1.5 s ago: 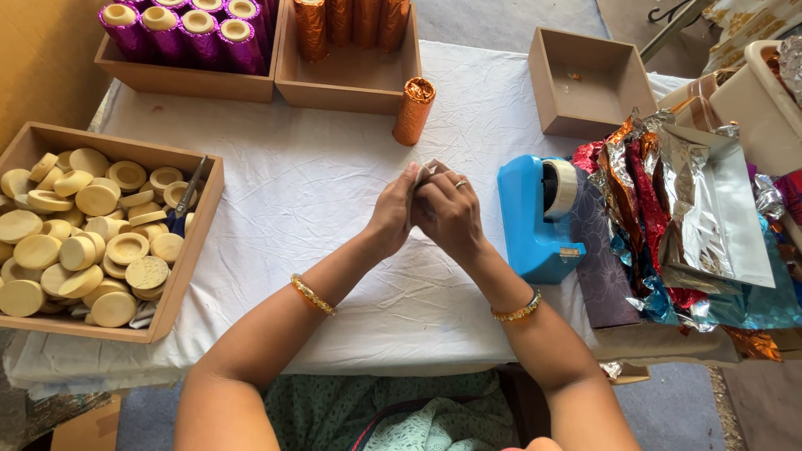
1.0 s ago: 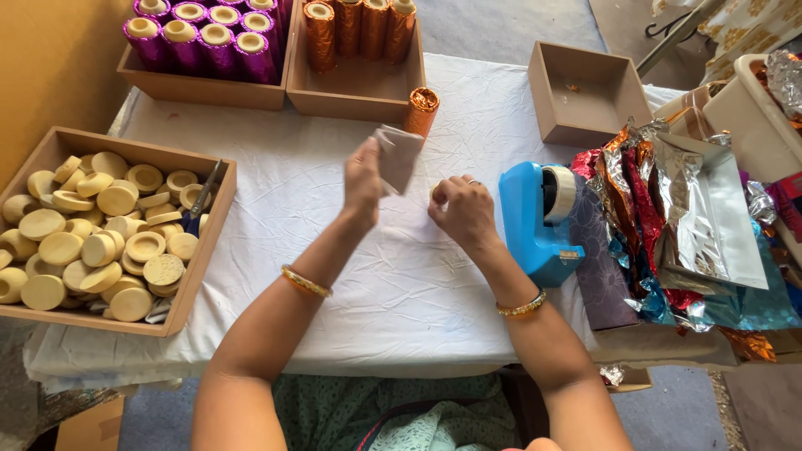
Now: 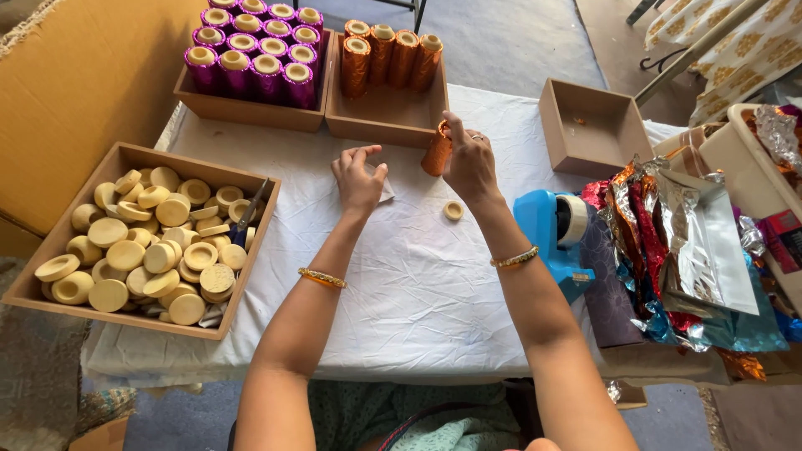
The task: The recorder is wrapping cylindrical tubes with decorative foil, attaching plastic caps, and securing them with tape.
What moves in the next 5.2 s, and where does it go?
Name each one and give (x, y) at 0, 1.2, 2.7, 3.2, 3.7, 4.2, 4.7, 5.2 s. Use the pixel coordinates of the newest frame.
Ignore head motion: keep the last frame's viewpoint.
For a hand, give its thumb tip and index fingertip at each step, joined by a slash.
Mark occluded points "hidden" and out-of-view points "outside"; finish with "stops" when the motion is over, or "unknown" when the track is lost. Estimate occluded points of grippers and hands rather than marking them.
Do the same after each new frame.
round cream cap: (452, 210) (460, 156) hidden (452, 137) (448, 131) (448, 129) (448, 127) (456, 93)
orange foil-wrapped tube: (439, 150) (446, 150) (437, 157) (443, 155) (440, 152) (438, 152) (439, 147) (438, 116)
left hand: (384, 168)/(378, 151) (371, 173)/(363, 158) (376, 180)/(369, 166) stops
right hand: (455, 150)/(446, 111) (463, 167)/(465, 165) (440, 156)/(443, 127) (443, 157)/(458, 116) (432, 152)/(446, 124) (433, 150)/(446, 121) (429, 149)/(441, 124) (434, 117)/(449, 88)

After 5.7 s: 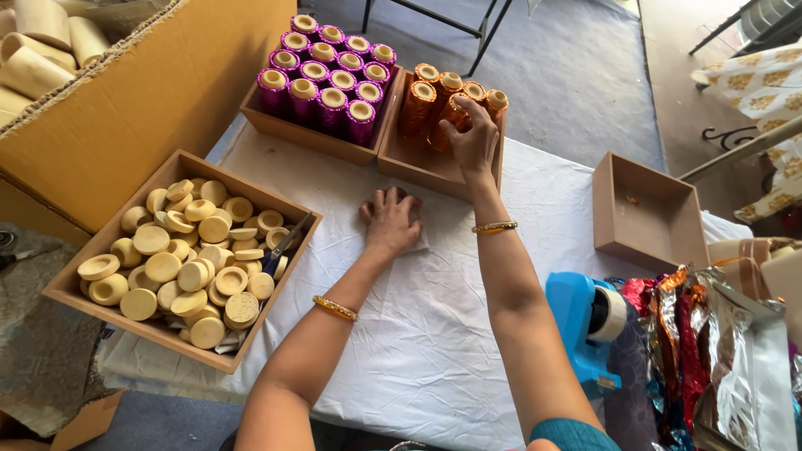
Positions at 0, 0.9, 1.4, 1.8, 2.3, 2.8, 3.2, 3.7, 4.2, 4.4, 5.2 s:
round cream cap: (459, 101) (442, 96) (443, 94) (452, 105) stops
left hand: (419, 225)/(418, 204) (419, 224)/(416, 205) (421, 223)/(418, 204) (422, 226)/(421, 206) (423, 225)/(422, 206) (423, 221)/(422, 202) (418, 231)/(415, 209) (427, 251)/(420, 213) (416, 249)/(409, 213) (415, 251)/(407, 215) (408, 240)/(414, 215)
right hand: (442, 120)/(457, 94) (428, 118)/(440, 90) (429, 120)/(441, 89) (446, 129)/(461, 84) (449, 126)/(450, 91) (471, 134)/(478, 101) (555, 294)/(574, 260) outside outside outside outside

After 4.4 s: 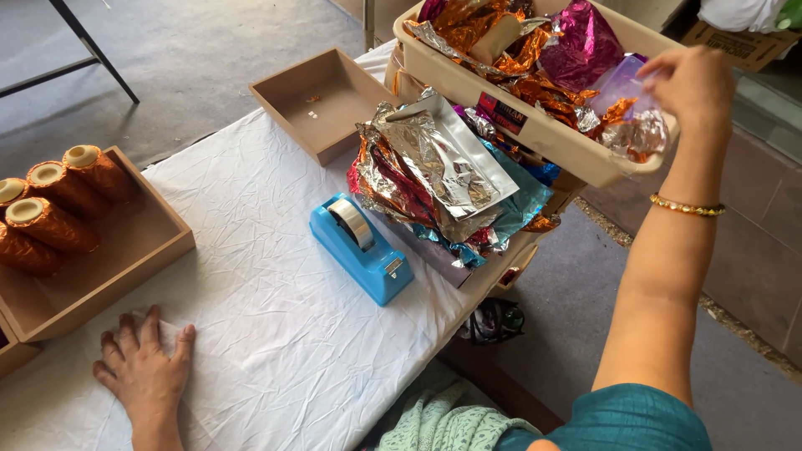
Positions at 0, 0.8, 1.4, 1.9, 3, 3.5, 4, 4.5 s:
orange foil sheet: (533, 75) (533, 75) (516, 61) (475, 22) (366, 222) (281, 315) (306, 304) (333, 288)
blue tape dispenser: (361, 247) (361, 247) (361, 247) (361, 247) (361, 247) (361, 247) (365, 233) (361, 225)
left hand: (191, 329)/(152, 311) (176, 328)/(156, 305) (174, 327)/(160, 305) (174, 326)/(160, 303) (173, 329)/(156, 309) (238, 308)/(223, 287) (309, 336)/(297, 309) (341, 316)/(332, 275)
right hand: (638, 98)/(636, 83) (531, 106)/(521, 80) (543, 69)/(526, 57) outside (365, 309)/(358, 308) (358, 348)/(334, 339) (373, 277)/(399, 208) (371, 257)/(400, 189)

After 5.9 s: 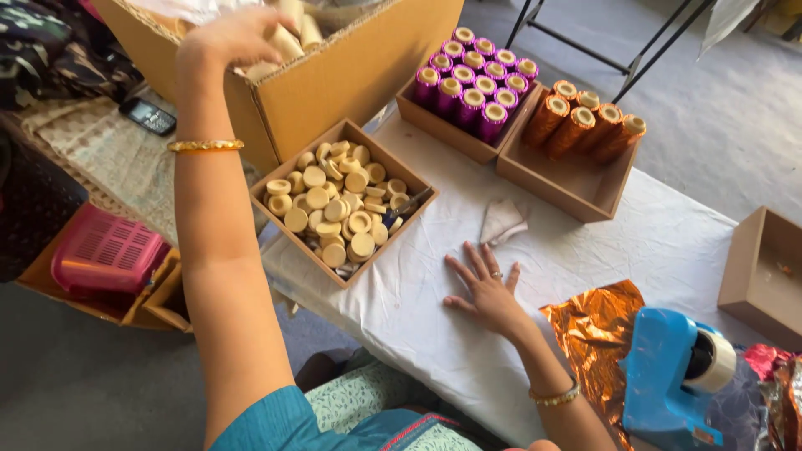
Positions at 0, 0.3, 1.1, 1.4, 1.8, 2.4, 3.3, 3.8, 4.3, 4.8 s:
bare cardboard tube: hidden hidden hidden hidden hidden hidden hidden outside (494, 164) (552, 265)
left hand: (279, 55)/(291, 25) (291, 72)/(303, 43) (275, 11)/outside (291, 2)/outside (294, 25)/outside (322, 39)/(324, 17) (349, 45)/(360, 25) outside (476, 138)/(473, 122) (562, 222)/(563, 211)
right hand: (446, 304)/(450, 260) (445, 298)/(450, 259) (444, 300)/(449, 264) (442, 300)/(448, 261) (441, 296)/(448, 257) (440, 297)/(447, 260) (440, 296)/(447, 257) (439, 295)/(446, 256) (472, 266)/(495, 238) (542, 278)/(604, 232)

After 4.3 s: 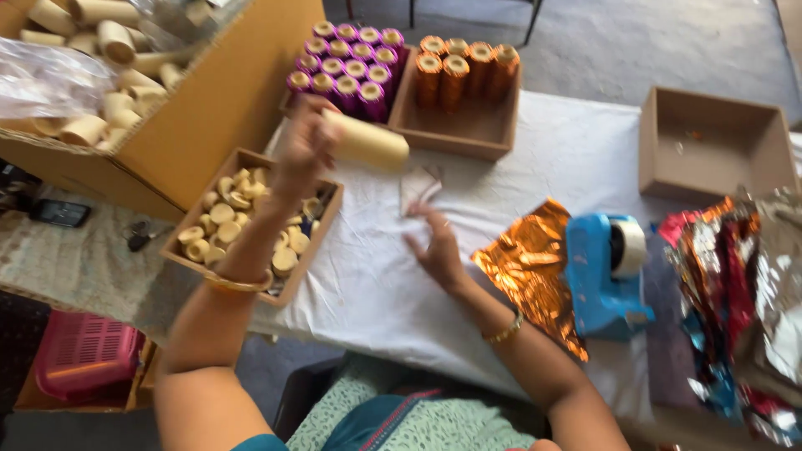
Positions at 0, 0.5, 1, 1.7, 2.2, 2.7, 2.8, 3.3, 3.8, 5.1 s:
small white cloth: (420, 188) (424, 186) (429, 184) (422, 141) (489, 197) (448, 179) (435, 171) (431, 168) (488, 204) (459, 191)
bare cardboard tube: (365, 142) (465, 212) (437, 242) (472, 207) (460, 211) (448, 216) (445, 220) (467, 207) hidden (462, 207)
left hand: (332, 125)/(330, 112) (455, 170)/(458, 158) (435, 196)/(424, 173) (415, 154)/(418, 152) (482, 219)/(497, 186) (440, 187)/(447, 181) (430, 176)/(440, 168) (415, 158)/(434, 138) (491, 211)/(491, 188) (466, 191)/(467, 192)
right hand: (405, 240)/(414, 206) (461, 227)/(497, 164) (435, 256)/(430, 210) (485, 201)/(500, 188) (493, 212)/(496, 187) (451, 234)/(452, 191) (451, 236)/(446, 199) (463, 216)/(489, 181) (485, 214)/(491, 207) (467, 228)/(475, 223)

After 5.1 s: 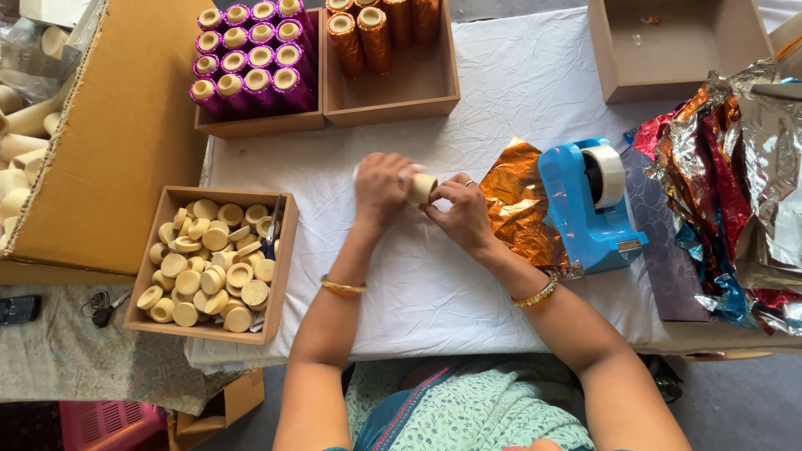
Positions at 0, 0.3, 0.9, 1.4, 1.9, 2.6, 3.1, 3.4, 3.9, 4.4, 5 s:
small white cloth: (403, 173) (404, 186) (440, 196) (402, 190) (384, 178) (410, 191) (414, 195) (392, 178) (408, 183) (424, 193) (416, 182)
left hand: (412, 170)/(415, 169) (437, 185)/(436, 176) (441, 188)/(441, 183) (441, 190)/(447, 178) (435, 188)/(445, 176) (433, 185)/(429, 192) (429, 184)/(431, 186) (394, 165)/(394, 176) (406, 169)/(410, 175) (420, 178)/(420, 187) (417, 173)/(418, 180)

